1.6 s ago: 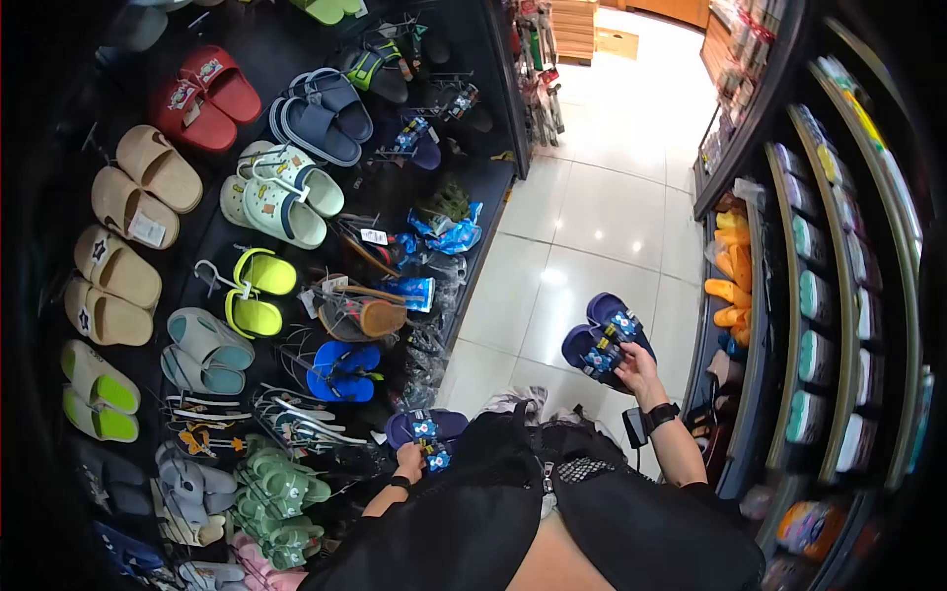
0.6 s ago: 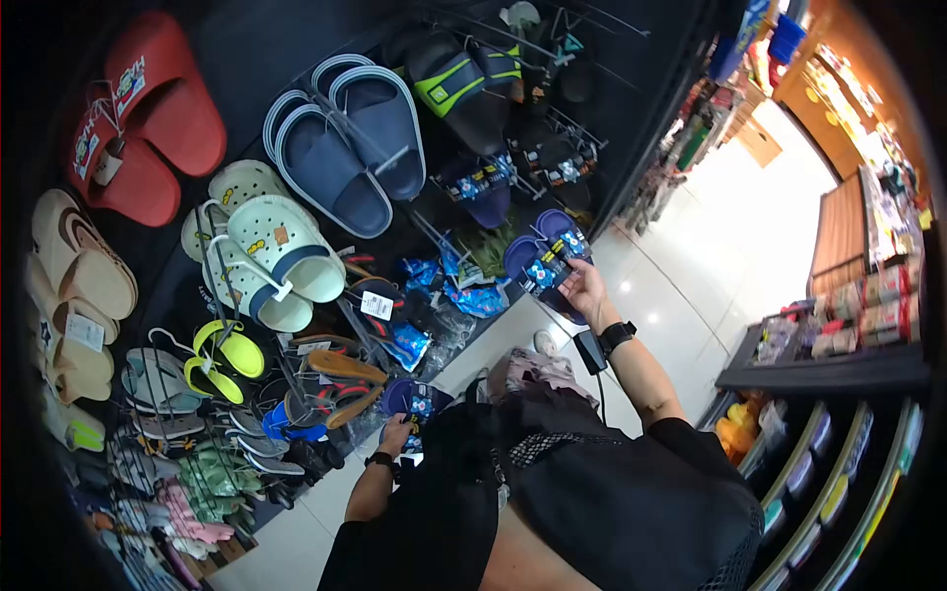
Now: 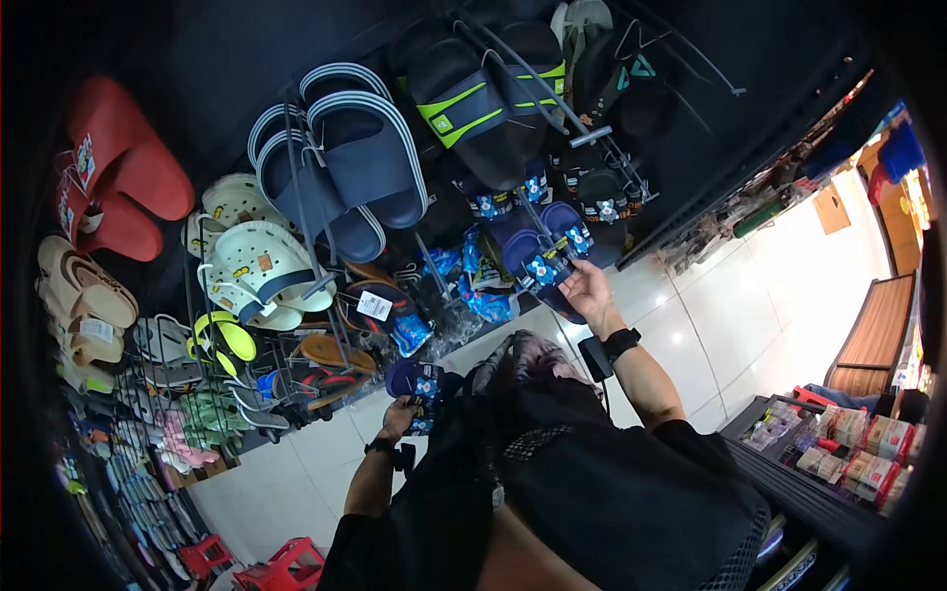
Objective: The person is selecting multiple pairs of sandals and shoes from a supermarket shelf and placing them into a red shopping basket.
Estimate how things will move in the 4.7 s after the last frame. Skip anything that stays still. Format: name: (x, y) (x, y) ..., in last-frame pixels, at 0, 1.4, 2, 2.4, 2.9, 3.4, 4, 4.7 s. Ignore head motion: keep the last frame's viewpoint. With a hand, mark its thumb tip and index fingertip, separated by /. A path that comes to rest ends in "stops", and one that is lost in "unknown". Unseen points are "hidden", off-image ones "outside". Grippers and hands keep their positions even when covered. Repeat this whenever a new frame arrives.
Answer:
navy cartoon children's slides: (545, 251) (524, 210) (524, 210) (524, 210) (524, 210) (524, 210) (524, 210) hidden
navy cartoon children's slides: (420, 389) (547, 301) (567, 279) (565, 261) (567, 258) (549, 236) (543, 240) (544, 266)
left hand: (413, 403)/(415, 395) (530, 318)/(533, 304) (546, 285)/(551, 267) (552, 266)/(552, 255) (548, 261)/(547, 252) (534, 241)/(531, 222) (514, 301)/(514, 292) (410, 520)/(411, 514)
right hand: (574, 256)/(570, 255) (566, 307)/(560, 276) (594, 273)/(600, 266) (598, 253)/(608, 237) (598, 251)/(603, 241) (578, 232)/(589, 225) (572, 239)/(585, 227) (529, 408)/(527, 402)

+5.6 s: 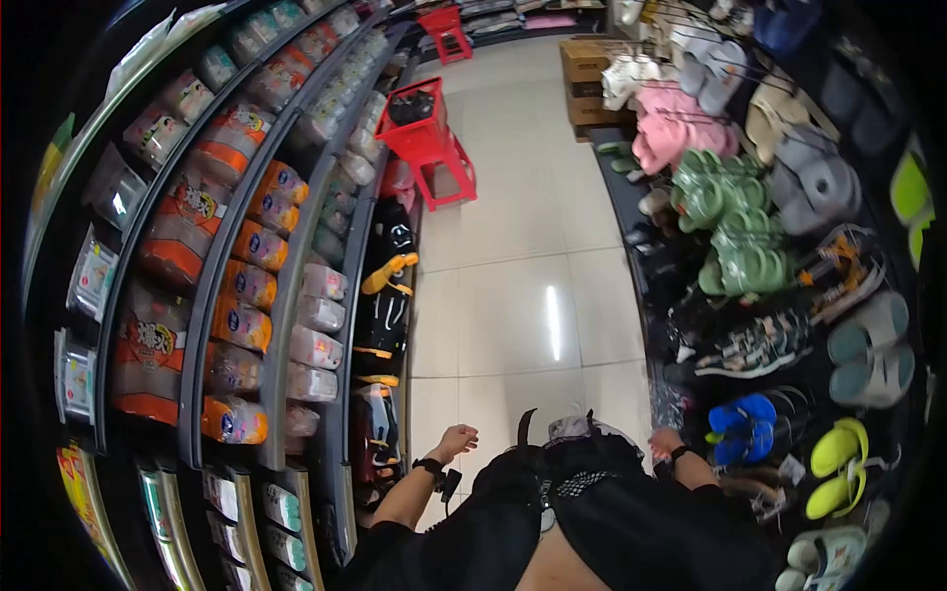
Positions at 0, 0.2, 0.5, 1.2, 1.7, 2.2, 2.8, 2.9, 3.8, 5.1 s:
pair of black slides: (422, 105) (422, 105) (422, 105) (422, 105) (422, 105) (422, 105) (428, 101) (430, 104) (420, 93) (424, 64)
left hand: (475, 431)/(477, 429) (449, 412)/(453, 413) (422, 373)/(426, 375) (402, 176)/(404, 179) (392, 129)/(394, 130) (392, 97)/(394, 97) (396, 93)/(397, 95) (397, 92)/(398, 94) (406, 77)/(408, 79) (409, 74)/(409, 75)
right hand: (648, 440)/(651, 445) (620, 344)/(620, 348) (544, 269)/(546, 271) (524, 197)/(526, 200) (448, 90)/(449, 94) (410, 79)/(411, 80) (430, 81)/(436, 89) (432, 84)/(436, 93) (423, 66)/(419, 73) (421, 48)/(421, 49)

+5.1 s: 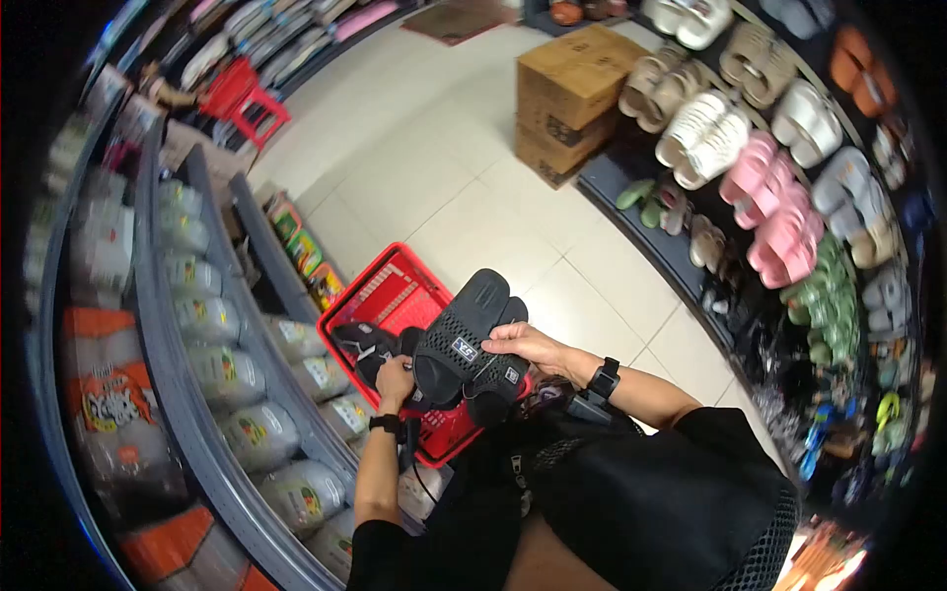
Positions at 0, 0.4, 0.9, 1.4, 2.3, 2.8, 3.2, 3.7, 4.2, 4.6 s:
pair of black slides: (476, 346) (570, 324) (751, 338) (787, 431) (778, 499) (792, 529) (817, 518) (842, 504) (852, 486) (853, 476)
pair of black slides: (426, 372) (410, 354) (564, 313) (775, 323) (841, 406) (848, 449) (852, 462) (859, 469) stops
left hand: (417, 363)/(410, 358) (424, 365)/(411, 352) (664, 346)/(660, 326) (829, 351)/(831, 340) (869, 420)/(869, 419) (869, 466)/(870, 464) (871, 478)/(872, 476) (878, 480)/(879, 477) stops
right hand: (486, 341)/(489, 348) (612, 326)/(611, 336) (799, 355)/(793, 354) (816, 448)/(813, 446) (803, 508)/(802, 507) (810, 538)/(809, 538) (831, 528)/(829, 528) (855, 511)/(854, 512) (864, 497)/(863, 496) (866, 489)/(865, 487)

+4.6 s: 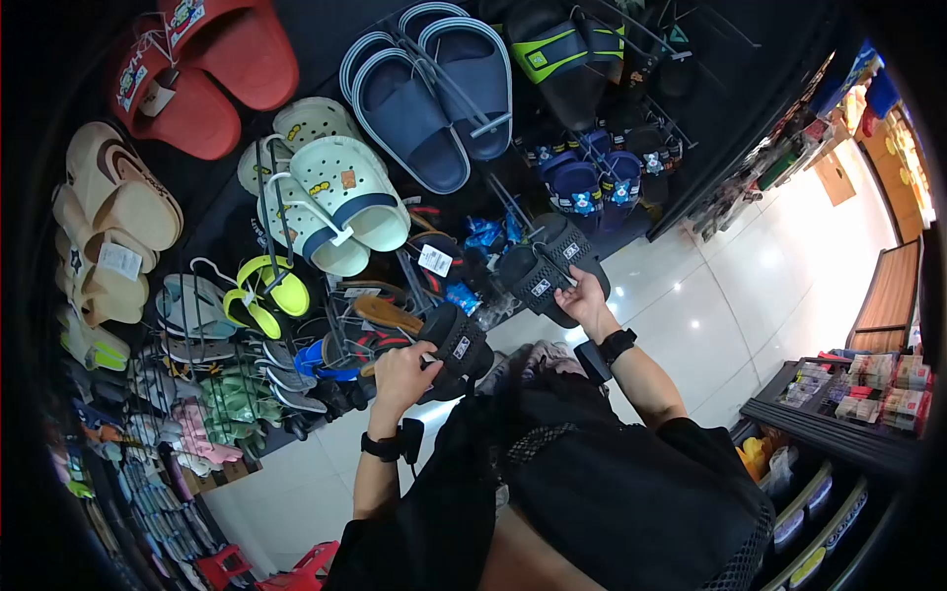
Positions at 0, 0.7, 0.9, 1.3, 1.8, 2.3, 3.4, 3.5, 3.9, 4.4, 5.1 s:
pair of black slides: (552, 267) (524, 233) (512, 215) (502, 202) (492, 194) stops
pair of black slides: (453, 352) (460, 343) (458, 345) (460, 355) (493, 333) (539, 306) (536, 240) (535, 237) (524, 218) (505, 195) (509, 219)
left hand: (439, 363)/(432, 350) (445, 348)/(438, 336) (445, 348)/(438, 337) (452, 353)/(444, 343) (488, 332)/(480, 322) (528, 305)/(524, 284) (520, 226)/(511, 196) (518, 222)/(510, 193) (505, 198)/(497, 173) (486, 179)/(473, 170) (513, 250)/(504, 228)
right hand: (571, 262)/(564, 265) (543, 224)/(538, 227) (532, 211)/(529, 214) (522, 201)/(521, 192) (537, 256)/(528, 251) (562, 291)/(563, 282) (565, 227)/(573, 223) (563, 226)/(572, 222) (550, 207)/(559, 204) (537, 178)/(550, 166) (594, 307)/(590, 311)

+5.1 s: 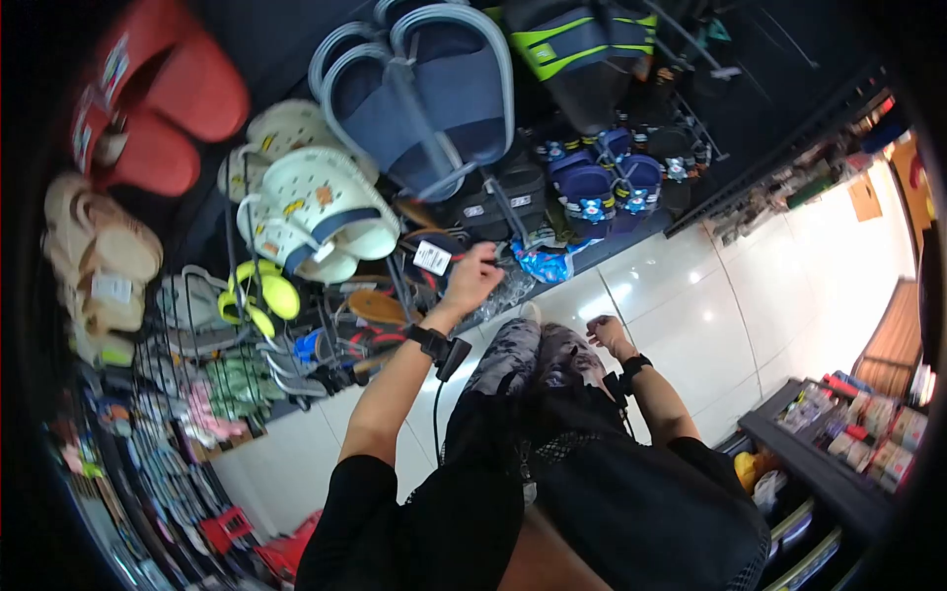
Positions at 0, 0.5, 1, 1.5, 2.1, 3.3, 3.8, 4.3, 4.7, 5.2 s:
pair of black slides with white tag: hidden hidden (304, 575) (304, 575) (304, 575) (304, 575) (301, 575) (300, 572) (287, 574) (256, 561)
left hand: (501, 270)/(494, 244) (419, 465)/(415, 458) (459, 567)/(464, 567) (410, 570)/(413, 569) (370, 573)/(374, 572) (287, 584)/(289, 585) (284, 580)/(288, 582) (283, 576)/(283, 576) (269, 582)/(272, 584) (240, 577)/(241, 577)
right hand: (590, 322)/(586, 325) (581, 381)/(580, 385) (425, 448)/(429, 447) (367, 461)/(371, 461) (297, 515)/(300, 513) (263, 538)/(265, 537) (256, 547)/(257, 545) (256, 557)/(257, 556) (260, 571)/(260, 568) (245, 567)/(240, 562)

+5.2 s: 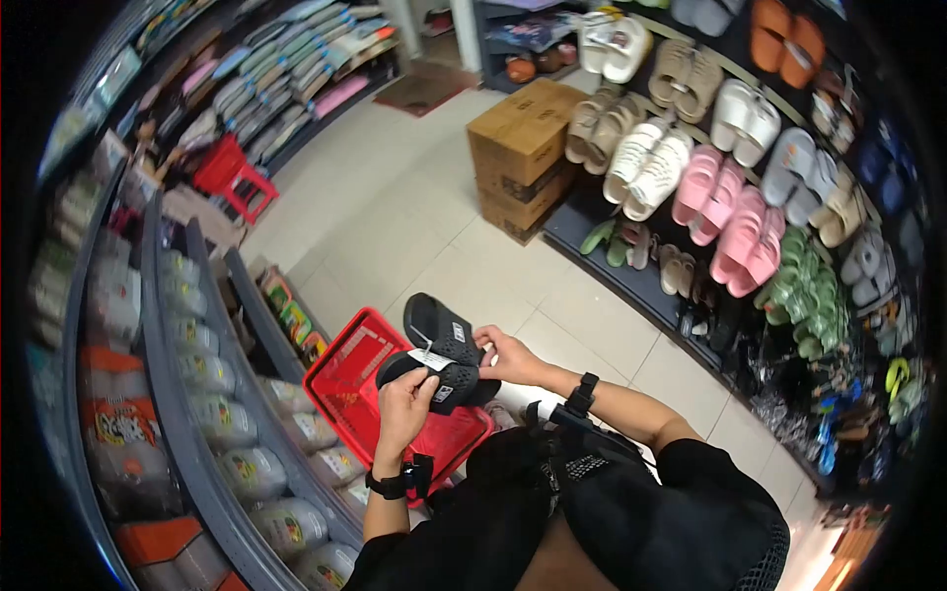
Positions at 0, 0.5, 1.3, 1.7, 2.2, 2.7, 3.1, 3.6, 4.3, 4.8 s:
pair of black slides with white tag: (438, 356) (694, 309) (821, 387) (835, 417) (856, 456) (854, 476) (866, 477) (875, 459) (872, 457) (878, 449)
left hand: (434, 377)/(427, 378) (766, 329)/(756, 336) (867, 381)/(866, 370) (879, 409)/(878, 402) (889, 458)/(888, 453) (887, 473)/(886, 469) unknown
right hand: (480, 366)/(475, 337) (757, 356)/(760, 342) (853, 409)/(851, 404) (863, 432)/(862, 430) (874, 476)/(871, 479) (875, 492)/(874, 493) unknown

